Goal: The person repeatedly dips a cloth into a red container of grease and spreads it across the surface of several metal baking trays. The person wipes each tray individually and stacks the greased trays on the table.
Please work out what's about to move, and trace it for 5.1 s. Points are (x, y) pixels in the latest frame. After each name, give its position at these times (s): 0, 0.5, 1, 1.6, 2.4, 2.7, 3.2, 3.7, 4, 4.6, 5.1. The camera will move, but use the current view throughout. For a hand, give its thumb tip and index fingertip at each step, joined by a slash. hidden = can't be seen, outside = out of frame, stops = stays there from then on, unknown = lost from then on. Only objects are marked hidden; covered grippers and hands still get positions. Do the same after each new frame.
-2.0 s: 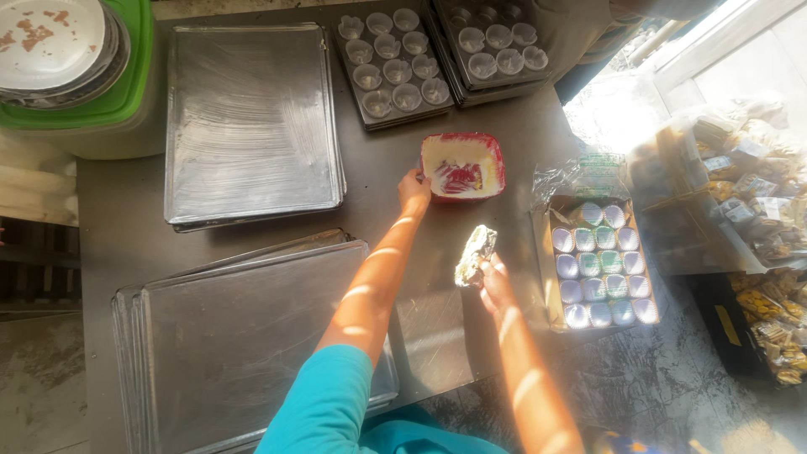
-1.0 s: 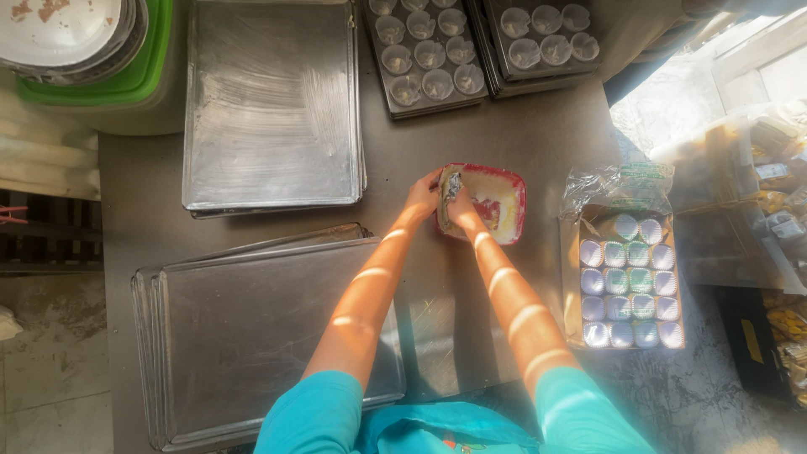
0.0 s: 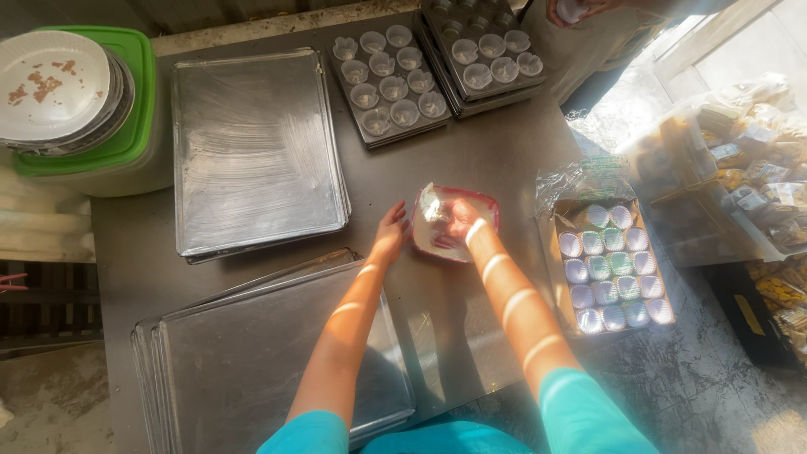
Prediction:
red grease container: (455, 224) (452, 228) (456, 182) stops
greasy white cloth: (431, 206) (480, 260) (481, 323) (351, 386) (309, 404) (296, 393) (224, 357) (162, 336) (163, 387) (160, 345) (170, 444)
metal baking tray: (284, 368) (284, 368) (284, 368) (284, 368) (284, 368) (284, 368) (284, 368) (277, 367) (284, 357) (255, 374) (262, 362)
left hand: (401, 223)/(400, 202) (445, 263)/(445, 252) (432, 290)/(440, 271) (254, 376)/(259, 357) (231, 397)/(240, 380) (218, 414)/(223, 397) outside outside outside outside outside
right hand: (436, 200)/(429, 199) (492, 261)/(471, 258) (494, 325)/(472, 321) (367, 392)/(352, 380) (321, 412)/(307, 391) (309, 403)/(295, 383) (225, 362)/(218, 339) (192, 340)/(177, 327) (181, 386)/(177, 376) (185, 343)/(176, 333) (192, 444)/(190, 432)

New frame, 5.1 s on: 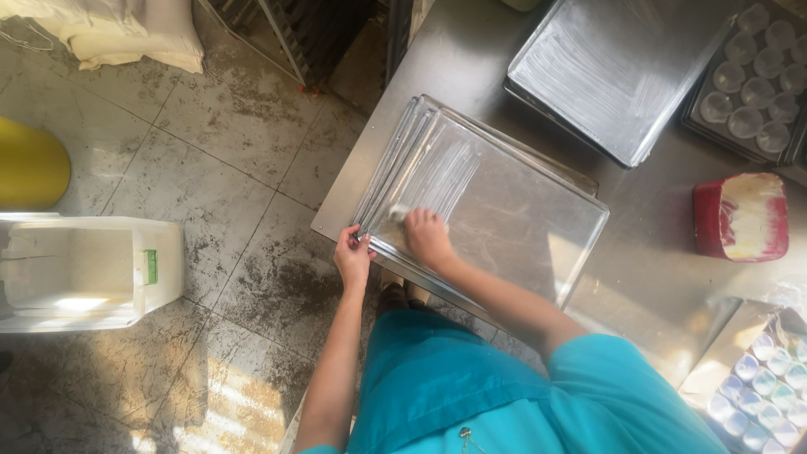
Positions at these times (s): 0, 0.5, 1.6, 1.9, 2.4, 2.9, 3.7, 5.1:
greasy white cloth: (400, 216) (444, 121) (441, 246) (456, 239) (493, 186) (508, 227) (470, 294) (555, 239)
metal baking tray: (487, 218) (485, 222) (486, 229) (489, 231) (493, 233) stops
left hand: (367, 237)/(361, 229) (367, 240)/(361, 230) (397, 263)/(392, 261) (400, 266)/(392, 266) (402, 265)/(393, 265) (410, 273)/(399, 278) (437, 287)/(433, 284) (435, 287)/(429, 289)
right hand: (413, 229)/(416, 220) (458, 135)/(461, 126) (450, 255)/(454, 250) (471, 259)/(470, 239) (503, 199)/(504, 190) (523, 244)/(522, 233) (483, 312)/(484, 297) (568, 261)/(570, 247)

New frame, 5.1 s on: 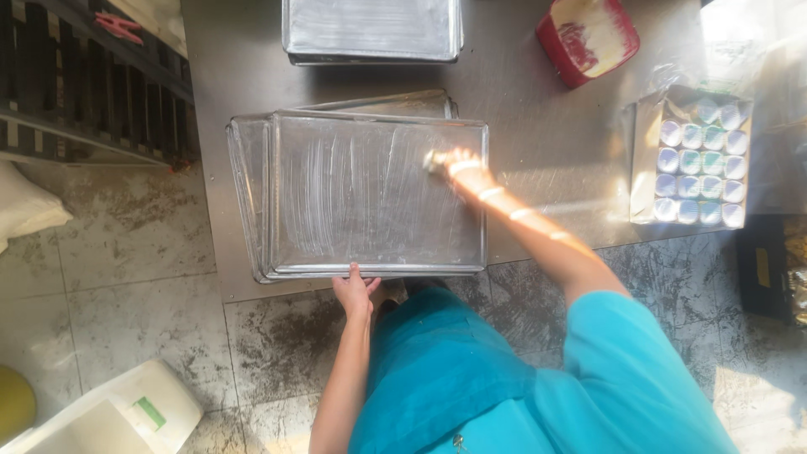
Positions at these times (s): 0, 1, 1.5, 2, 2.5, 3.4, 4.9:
greasy white cloth: (435, 161) (464, 169) (447, 128) (311, 161) (379, 202) (479, 215) (573, 241)
metal baking tray: (378, 193) (382, 200) (389, 198) (373, 187) (366, 183) (363, 208) outside
left hand: (353, 264)/(351, 269) (320, 279)/(302, 283) (279, 244)/(274, 223) (267, 240)/(261, 215) (261, 260)/(268, 246) (269, 253)/(260, 235) (410, 64)/(399, 51)
right hand: (456, 175)/(452, 162) (467, 180)/(474, 161) (451, 138)/(455, 135) (322, 182)/(326, 168) (376, 225)/(384, 219) (475, 215)/(501, 201) (579, 240)/(582, 232)

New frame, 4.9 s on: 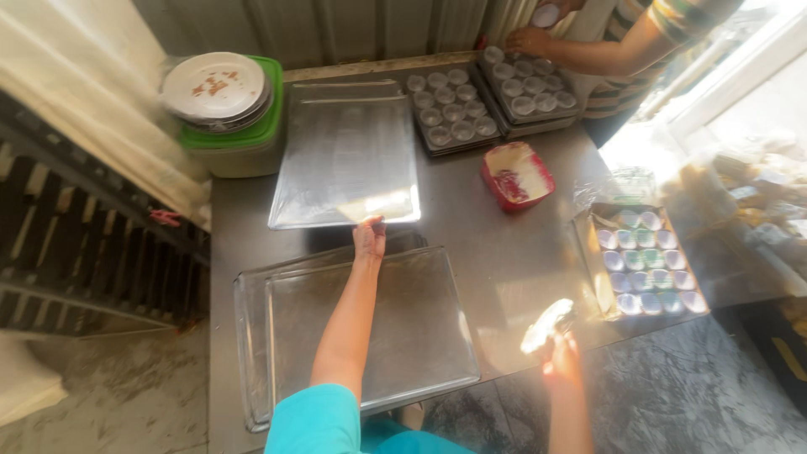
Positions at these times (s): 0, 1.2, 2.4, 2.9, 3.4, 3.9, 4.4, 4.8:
greasy white cloth: (547, 327) (305, 298) (288, 403) (286, 278) (307, 360) (331, 264) (334, 386) (315, 267)
metal baking tray: (347, 158) (332, 197) stops
left hand: (378, 211)/(369, 204) (289, 419)/(268, 415) (275, 418)/(278, 418) (281, 419)/(284, 418) (277, 414)/(278, 416) (322, 408)/(326, 407) (325, 406)/(326, 402) (327, 403)/(327, 399)
right hand: (551, 325)/(553, 318) (328, 303)/(319, 293) (315, 412)/(305, 396) (303, 284)/(298, 275) (318, 373)/(311, 364) (348, 274)/(345, 266) (354, 386)/(351, 378) (329, 271)/(325, 266)

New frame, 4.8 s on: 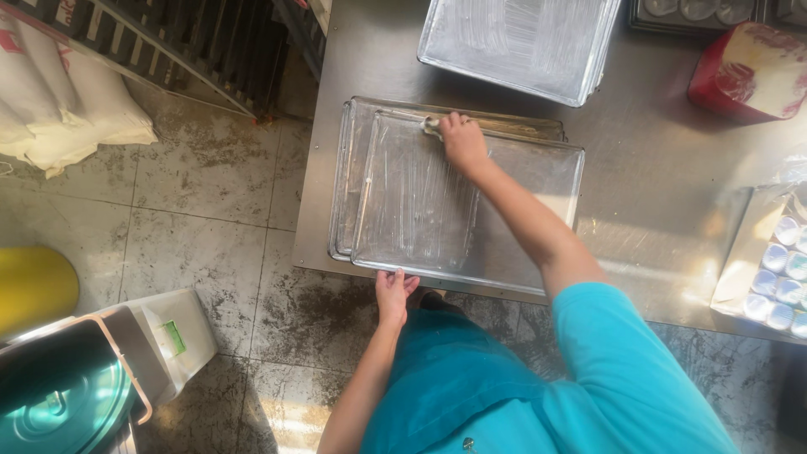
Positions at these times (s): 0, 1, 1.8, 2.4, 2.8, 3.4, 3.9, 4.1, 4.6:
greasy white cloth: (432, 126) (381, 252) (456, 248) (484, 230) (519, 179) (499, 274) (545, 167) (521, 250) (551, 198)
left hand: (400, 269)/(399, 265) (405, 270)/(408, 264) (432, 270)/(434, 270) (433, 267)/(433, 266) (431, 266)/(428, 269) (430, 265)/(427, 268) (429, 267)/(427, 272) (427, 265)/(425, 268) (345, 256)/(346, 250)
right hand: (447, 138)/(444, 129) (398, 258)/(393, 244) (476, 255)/(474, 248) (499, 251)/(491, 231) (536, 192)/(530, 177) (521, 281)/(513, 274) (565, 181)/(561, 170) (542, 262)/(535, 250) (549, 220)/(559, 210)

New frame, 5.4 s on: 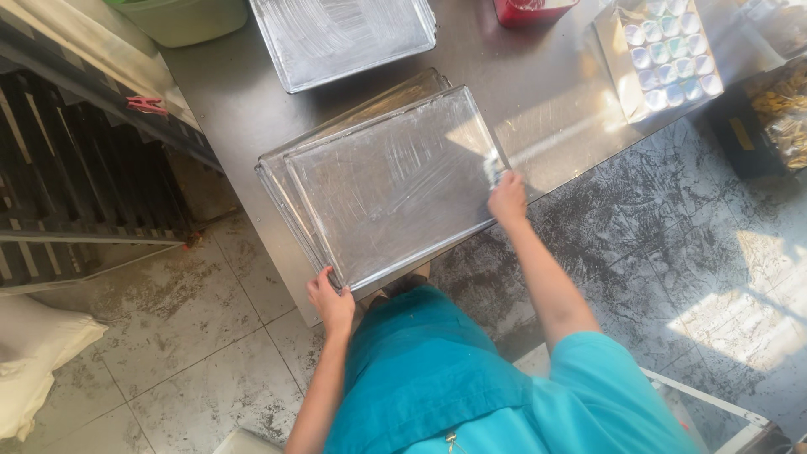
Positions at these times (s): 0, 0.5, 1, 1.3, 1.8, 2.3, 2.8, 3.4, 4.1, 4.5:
red grease container: (535, 8) (535, 8) (535, 8) (535, 8) (535, 8) (535, 8) (535, 8) (535, 8) (521, 62) (523, 73)
greasy white cloth: (496, 170) (534, 177) (665, 139) (610, 193) (580, 197) (552, 161) (529, 72) (522, 40) (512, 65) (496, 69)
metal baking tray: (397, 185) (425, 196) (486, 114) outside outside outside stops
left hand: (348, 288)/(329, 268) (355, 249)/(354, 244) (455, 202)/(439, 172) (448, 109)/(421, 85) (415, 69)/(423, 74) (436, 93)/(435, 92) (424, 209)/(421, 204) (512, 135)/(508, 131) (488, 78)/(483, 68) (499, 86)/(493, 76)
right hand: (496, 189)/(507, 176) (529, 177)/(538, 167) (672, 139)/(654, 138) (615, 191)/(599, 187) (584, 196)/(568, 195) (557, 162)/(547, 159) (530, 74)/(529, 67) (535, 48)/(528, 43) (509, 62)/(519, 54) (493, 88)/(508, 70)

